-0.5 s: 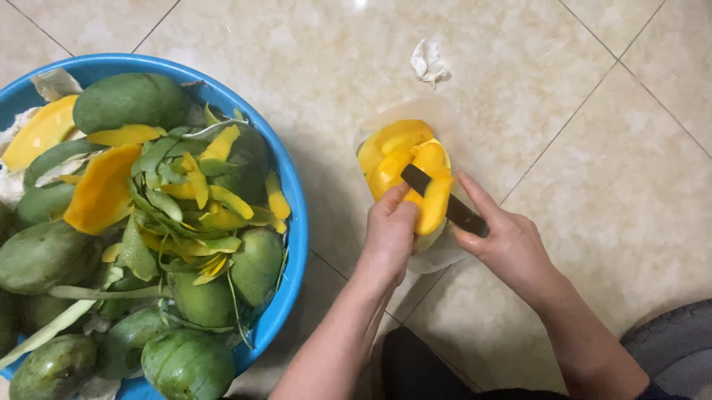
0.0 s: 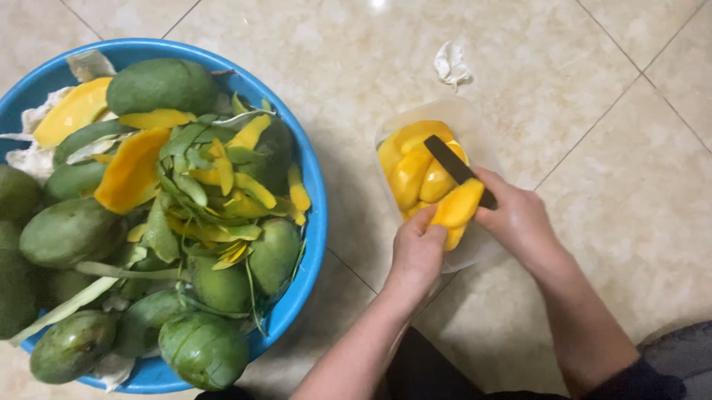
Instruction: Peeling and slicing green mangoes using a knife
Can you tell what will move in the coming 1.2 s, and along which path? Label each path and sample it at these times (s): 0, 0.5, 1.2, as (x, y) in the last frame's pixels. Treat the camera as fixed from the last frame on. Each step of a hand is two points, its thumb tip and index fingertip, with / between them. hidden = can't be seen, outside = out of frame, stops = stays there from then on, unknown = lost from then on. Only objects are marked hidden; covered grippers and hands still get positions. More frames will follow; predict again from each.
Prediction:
black knife: (469, 181) (535, 228) (491, 209)
peeled mango core: (448, 228) (438, 231) (179, 186)
yellow mango slice: (458, 203) (456, 186) hidden
left hand: (443, 230)/(438, 207) (424, 256)/(426, 229) (70, 227)/(13, 163)
right hand: (466, 213)/(469, 171) (564, 259)/(560, 206) (516, 246)/(505, 175)

